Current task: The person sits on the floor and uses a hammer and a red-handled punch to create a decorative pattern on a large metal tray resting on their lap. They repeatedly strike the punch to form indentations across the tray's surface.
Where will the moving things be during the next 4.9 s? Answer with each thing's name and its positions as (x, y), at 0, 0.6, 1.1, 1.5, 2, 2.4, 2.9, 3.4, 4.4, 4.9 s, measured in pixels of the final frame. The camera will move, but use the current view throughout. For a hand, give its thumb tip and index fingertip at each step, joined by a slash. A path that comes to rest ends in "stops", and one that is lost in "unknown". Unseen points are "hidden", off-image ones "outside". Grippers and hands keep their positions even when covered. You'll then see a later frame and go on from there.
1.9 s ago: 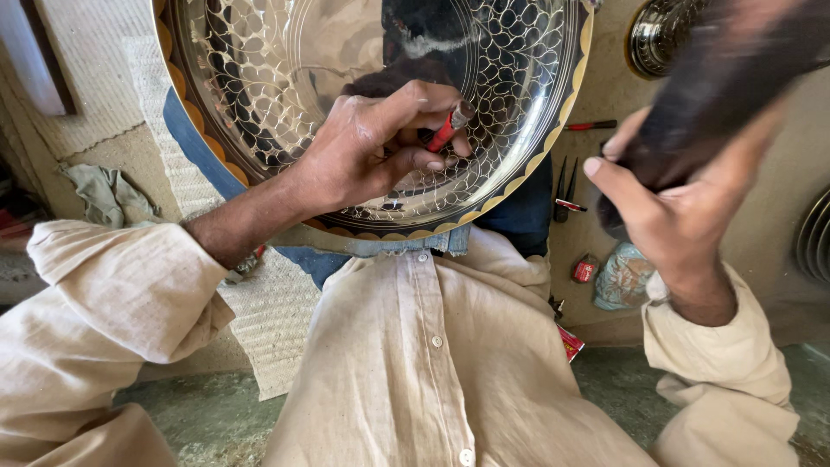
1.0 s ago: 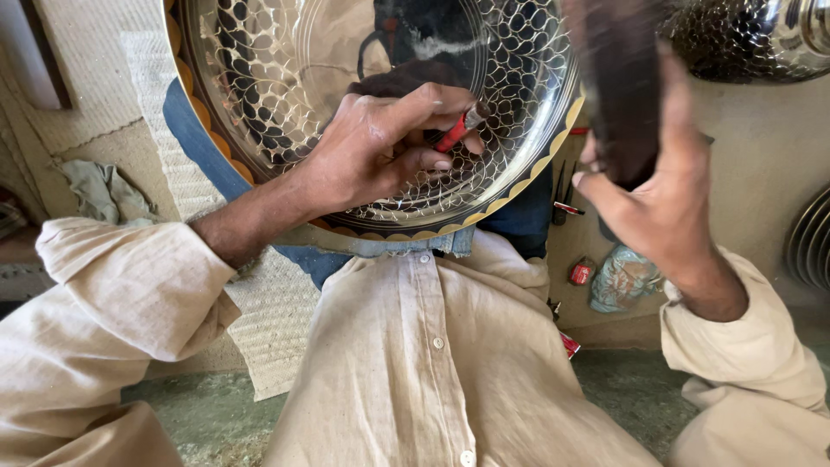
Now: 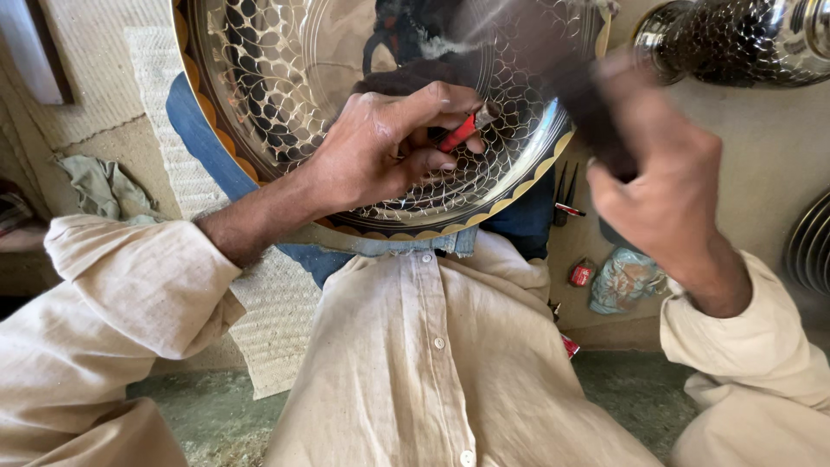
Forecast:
dark wooden mallet stick: (571, 80) (634, 83) (592, 79) (641, 78) (523, 98) (615, 78) (525, 97) (604, 78) (523, 104) (542, 100)
left hand: (455, 166)/(477, 104) (448, 163)/(470, 101) (449, 162)/(470, 106) (450, 162)/(470, 103) (448, 159)/(473, 101) (446, 156)/(471, 100) (450, 157)/(470, 102) (444, 159)/(468, 99) stops
right hand: (599, 152)/(609, 68) (589, 149)/(646, 52) (587, 145)/(603, 62) (589, 147)/(617, 68) (581, 137)/(608, 57) (588, 141)/(610, 58) (586, 149)/(615, 60) (574, 149)/(634, 46) (582, 147)/(606, 63) (579, 169)/(595, 80)

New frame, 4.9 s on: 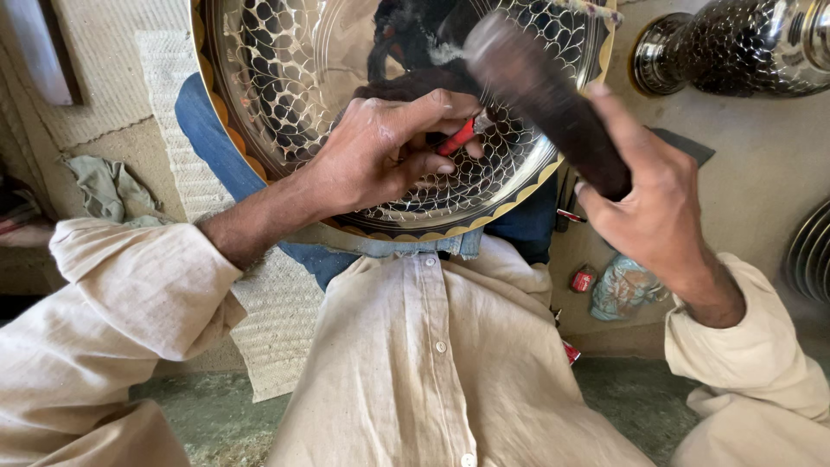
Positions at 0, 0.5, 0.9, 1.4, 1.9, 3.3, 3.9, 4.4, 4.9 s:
red-handled metal punch: (460, 136) (461, 136) (461, 138) (458, 138) (457, 139) (462, 147) (409, 60) (428, 91) (454, 90)
dark wooden mallet stick: (551, 104) (543, 104) (537, 115) (549, 110) (625, 95) (602, 103) (699, 136) (705, 82) (665, 27)
left hand: (450, 164)/(476, 109) (447, 165)/(475, 103) (448, 168)/(476, 106) (449, 168)/(475, 111) (448, 166)/(475, 109) (451, 175)/(480, 127) (424, 98)/(426, 52) (450, 120)/(416, 47) (466, 121)/(441, 51)
right hand: (587, 173)/(605, 84) (594, 159)/(616, 78) (586, 163)/(612, 79) (599, 160)/(630, 84) (587, 164)/(672, 75) (585, 176)/(626, 114) (573, 190)/(660, 145) (569, 180)/(626, 132) (616, 122)/outside

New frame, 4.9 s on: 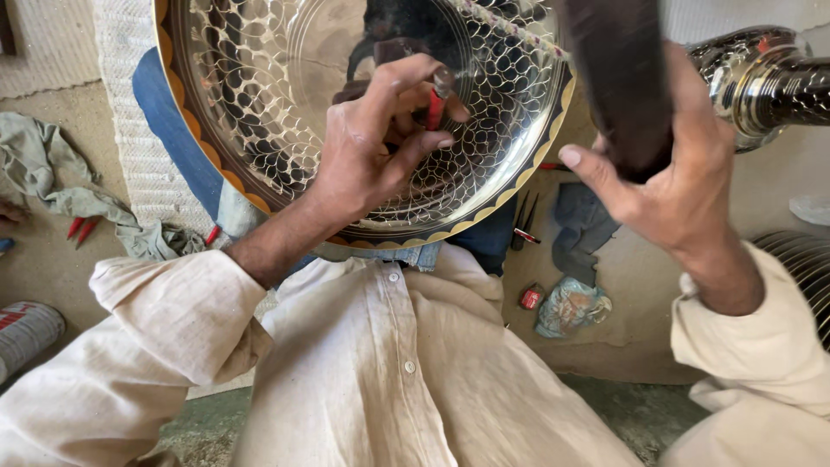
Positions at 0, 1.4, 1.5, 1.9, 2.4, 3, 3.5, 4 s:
red-handled metal punch: (436, 106) (448, 106) (449, 108) (449, 110) (452, 109) (454, 113) (452, 120) (440, 109)
dark wooden mallet stick: (620, 75) (595, 50) (547, 51) (535, 55) (658, 51) (651, 56) (549, 82) (551, 75)
left hand: (443, 136)/(428, 69) (451, 135)/(451, 83) (451, 135)/(452, 76) (444, 133)/(455, 69) (449, 134)/(456, 79) (447, 136)/(457, 80) (451, 143)/(465, 82) (443, 141)/(447, 78)
right hand: (575, 151)/(650, 51) (602, 118)/(576, 39) (599, 124)/(600, 24) (597, 123)/(611, 23) (609, 113)/(631, 20) (611, 118)/(634, 48) (610, 135)/(629, 58) (599, 133)/(628, 68)

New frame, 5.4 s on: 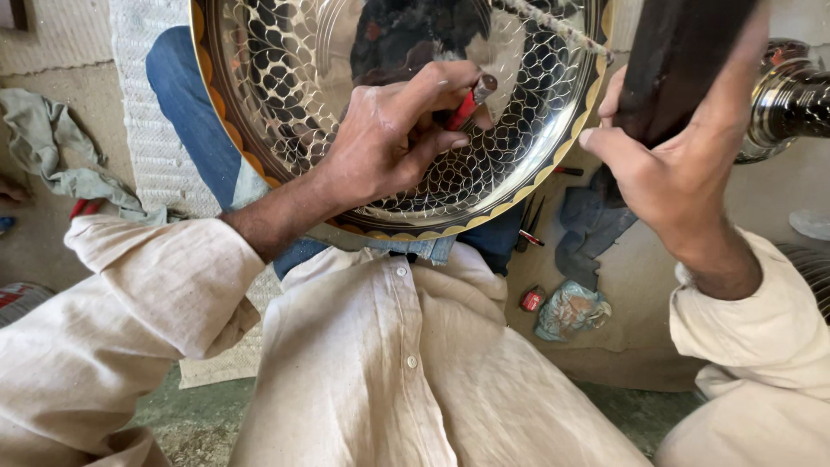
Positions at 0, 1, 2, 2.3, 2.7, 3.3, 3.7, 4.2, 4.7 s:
red-handled metal punch: (467, 106) (461, 119) (464, 120) (467, 118) (465, 131) (440, 156) (426, 156) stops
dark wooden mallet stick: (680, 62) (513, 77) (555, 70) (647, 70) (553, 93) (611, 172) (620, 176) (553, 122) (574, 100)
left hand: (463, 134)/(472, 75) (461, 141)/(476, 80) (461, 143)/(473, 91) (461, 142)/(475, 94) (458, 152)/(478, 109) (435, 185)/(449, 120) (426, 188)/(429, 122) stops
right hand: (601, 119)/(660, 28) (603, 124)/(640, 52) (596, 147)/(663, 45) (601, 134)/(640, 63) (599, 162)/(606, 86) (521, 226)/(566, 198) (538, 238)/(584, 208) (558, 206)/(618, 115) (580, 186)/(599, 79)

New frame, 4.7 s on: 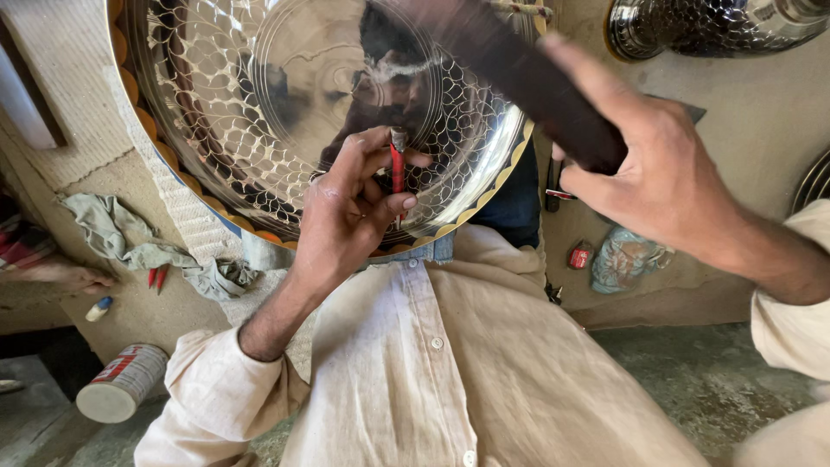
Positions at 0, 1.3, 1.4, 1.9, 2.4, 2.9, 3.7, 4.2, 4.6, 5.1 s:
red-handled metal punch: (398, 170) (402, 172) (403, 170) (405, 175) (407, 175) (405, 177) (408, 180) (409, 179) (409, 183) (403, 171)
dark wooden mallet stick: (525, 78) (479, 114) (545, 72) (477, 134) (486, 130) (531, 90) (485, 122) (528, 86) stops
left hand: (409, 197)/(389, 140) (411, 199)/(396, 140) (410, 200)/(394, 138) (408, 204)/(398, 139) (409, 203)/(400, 143) (409, 205)/(401, 145) (407, 208)/(408, 148) (405, 209)/(416, 146) (407, 210)/(415, 147) (410, 200)/(395, 140)
right hand: (559, 163)/(541, 52) (569, 176)/(530, 74) (567, 171)/(540, 58) (573, 181)/(527, 86) (573, 180)/(538, 84) (564, 189)/(552, 77) (558, 196)/(533, 93) (560, 189)/(546, 91) (565, 193)/(559, 93) (563, 158)/(616, 53)

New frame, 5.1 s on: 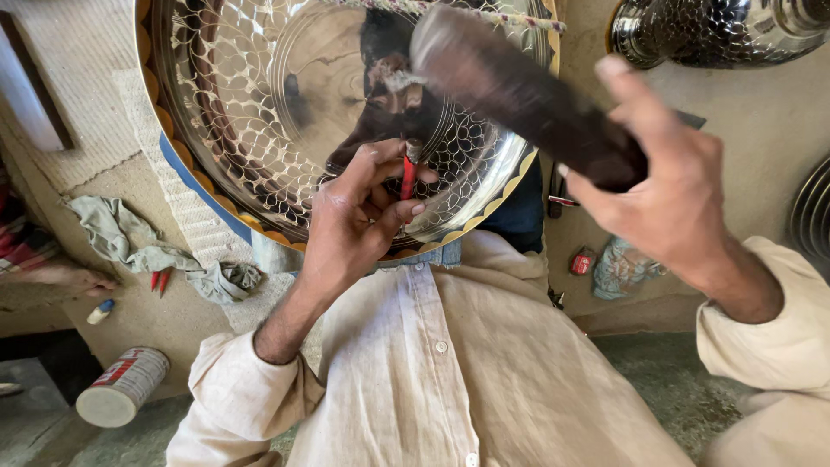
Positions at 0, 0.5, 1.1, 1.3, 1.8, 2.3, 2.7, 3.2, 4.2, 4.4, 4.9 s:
red-handled metal punch: (409, 176) (409, 175) (410, 176) (412, 178) (406, 177) (407, 176) (406, 176) (406, 174) (419, 170) (435, 192) (439, 206)
dark wooden mallet stick: (532, 99) (521, 89) (502, 95) (499, 108) (641, 91) (547, 81) (492, 99) (529, 80) (599, 144) (630, 159) (695, 229)
left hand: (416, 204)/(401, 146) (416, 204)/(401, 147) (418, 204)/(404, 146) (417, 206)/(405, 148) (416, 203)/(398, 149) (415, 201)/(399, 147) (414, 203)/(400, 146) (412, 200)/(397, 144) (423, 205)/(420, 143) (436, 221)/(446, 162) (438, 232)/(450, 179)
right hand: (567, 164)/(620, 63) (559, 175)/(525, 97) (564, 177)/(545, 72) (575, 179)/(544, 77) (583, 150)/(674, 17) (564, 174)/(552, 50) (569, 169)/(534, 70) (566, 167)/(551, 52) (512, 195)/(552, 168) (537, 223)/(579, 180) (628, 233)/(764, 204)

